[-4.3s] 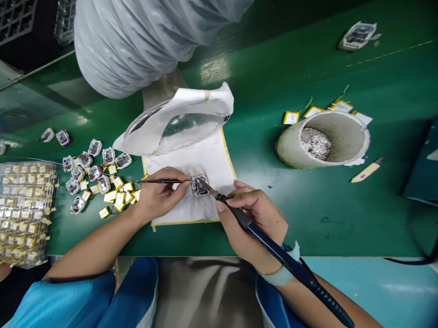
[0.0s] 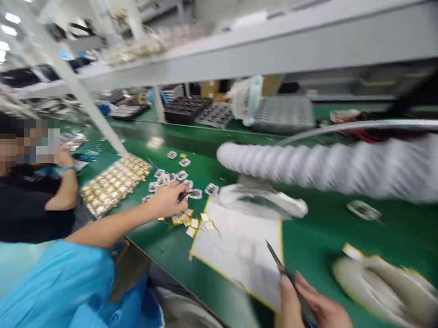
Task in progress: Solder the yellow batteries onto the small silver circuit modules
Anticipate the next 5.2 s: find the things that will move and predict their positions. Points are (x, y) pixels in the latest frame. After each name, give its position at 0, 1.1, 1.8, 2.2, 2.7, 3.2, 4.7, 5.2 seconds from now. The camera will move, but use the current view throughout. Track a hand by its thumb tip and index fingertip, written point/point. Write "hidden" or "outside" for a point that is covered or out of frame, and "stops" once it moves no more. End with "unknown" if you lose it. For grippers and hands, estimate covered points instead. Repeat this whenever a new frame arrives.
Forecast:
dark blue soldering iron: (298, 293) (287, 303) (304, 315) (303, 313) (302, 315) (312, 326) (306, 318) (302, 318)
black metal tweezers: (183, 195) (234, 244) (236, 244) (236, 244) (232, 261) (204, 208) (228, 215) (230, 219)
small silver circuit module: (195, 193) (250, 246) stops
small yellow battery: (209, 225) (209, 225) (209, 225) (209, 225) (209, 225) (207, 220) (234, 239) (234, 239)
left hand: (185, 199)/(188, 191) (233, 238)/(244, 240) (236, 237)/(241, 239) (236, 237)/(242, 239) (233, 254)/(236, 253) (206, 214)/(207, 203) (244, 229)/(229, 232) (246, 234)/(236, 236)
right hand: (279, 273)/(286, 284) (262, 261)/(271, 261) (268, 266)/(279, 278) (269, 266)/(278, 277) (269, 267)/(279, 279) (277, 268)/(287, 282) (270, 266)/(282, 278) (267, 268)/(278, 278)

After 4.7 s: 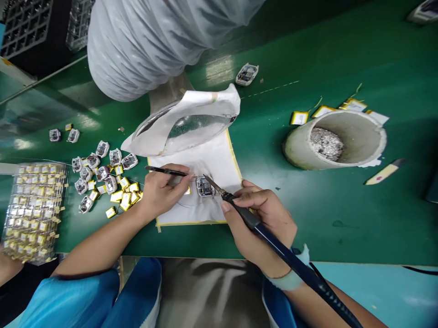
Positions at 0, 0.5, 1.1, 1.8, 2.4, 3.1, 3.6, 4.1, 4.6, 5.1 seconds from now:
black metal tweezers: (168, 171) (172, 175) (169, 172) (169, 171) (172, 179) stops
left hand: (190, 174)/(179, 188) (194, 179)/(188, 186) (191, 178)/(187, 177) (191, 175)/(183, 182) (195, 180)/(191, 190) (193, 184)/(195, 179) (194, 182)/(196, 182) (195, 182)/(197, 183) (195, 181)/(196, 180) (195, 178)/(194, 181)

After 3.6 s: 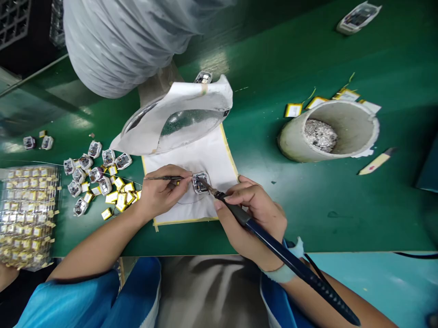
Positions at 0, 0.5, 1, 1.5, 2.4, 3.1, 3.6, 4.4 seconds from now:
dark blue soldering iron: (257, 230) (255, 229) (263, 228) (255, 228) (271, 230) (250, 208) (267, 232) (263, 228)
black metal tweezers: (167, 178) (168, 179) (169, 178) (169, 176) (186, 185) (165, 188) (151, 189) (182, 195)
small silver circuit module: (201, 183) (201, 183) (201, 183) (201, 183) (199, 186) (73, 132) stops
small silver circuit module: hidden hidden hidden hidden hidden (125, 168) (153, 193) (201, 184)
small yellow battery: hidden hidden hidden hidden (189, 187) (69, 121) stops
left hand: (190, 179)/(191, 179) (190, 180)/(192, 181) (191, 179)/(191, 178) (190, 176)/(189, 179) (189, 188)/(195, 178) (124, 155)/(125, 145) (153, 193)/(153, 185) (184, 191)/(185, 188)
right hand: (217, 198)/(228, 205) (216, 199)/(227, 205) (220, 197)/(233, 204) (216, 198)/(225, 203) (233, 193)/(243, 199) (225, 197)/(243, 202) (229, 198)/(241, 203) (222, 198)/(231, 204)

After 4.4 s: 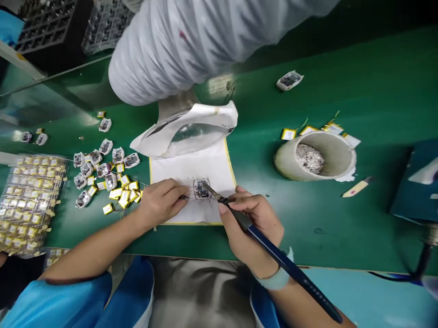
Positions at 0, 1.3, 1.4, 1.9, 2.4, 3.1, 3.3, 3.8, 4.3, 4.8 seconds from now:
black metal tweezers: (184, 197) (191, 197) (191, 197) (147, 185) (160, 184) (166, 187) (177, 180) (172, 182) stops
small yellow battery: (167, 190) (167, 190) (167, 190) (167, 190) (161, 190) (188, 190) (188, 190) (191, 192) hidden hidden
left hand: (186, 193)/(188, 191) (188, 190)/(189, 191) (188, 190)/(189, 192) (153, 183)/(157, 180) (165, 192)/(160, 190) (175, 186)/(187, 179) (186, 179)/(193, 172) (194, 183)/(197, 182) (193, 185)/(196, 184) (192, 185)/(194, 184)
right hand: (221, 203)/(229, 209) (216, 204)/(224, 211) (216, 204)/(224, 211) (222, 204)/(233, 208) (224, 202)/(234, 207) (229, 200)/(240, 207) (226, 200)/(237, 206) (220, 203)/(231, 210) stops

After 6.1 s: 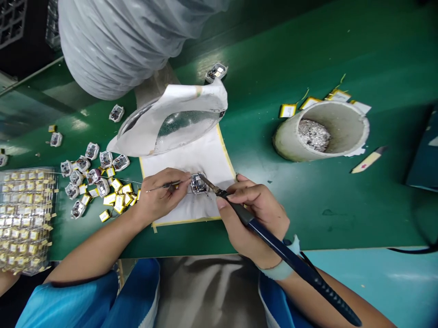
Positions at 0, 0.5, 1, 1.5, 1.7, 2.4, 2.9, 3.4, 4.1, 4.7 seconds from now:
dark blue soldering iron: (260, 228) (259, 228) (253, 229) (254, 229) (261, 228) (276, 236) (262, 216) (280, 229) (314, 253) (253, 225)
black metal tweezers: (168, 185) (166, 181) (166, 184) (167, 185) (167, 183) (195, 189) (66, 137) (90, 146) (185, 198) (179, 195)
small silver circuit module: (198, 184) (198, 184) (198, 184) (198, 184) (198, 184) (196, 187) (70, 135) (56, 131) (56, 131) hidden
small silver circuit module: (116, 113) (116, 113) (116, 113) (116, 113) (116, 113) (116, 113) (116, 113) (79, 152) (197, 184) (198, 183)
small yellow battery: hidden hidden hidden hidden hidden (196, 185) (116, 151) (51, 122) (51, 122) hidden
left hand: (189, 182)/(192, 180) (188, 180)/(190, 176) (188, 181)/(191, 179) (188, 181)/(190, 179) (188, 182)/(191, 179) (195, 195)/(197, 179) (82, 140)/(72, 131) (100, 151)/(96, 138) (194, 206)/(187, 194) (178, 190)/(181, 185)
right hand: (219, 197)/(229, 204) (218, 197)/(228, 204) (215, 199)/(224, 205) (217, 198)/(226, 205) (219, 198)/(230, 204) (235, 198)/(249, 204) (230, 201)/(245, 203) unknown

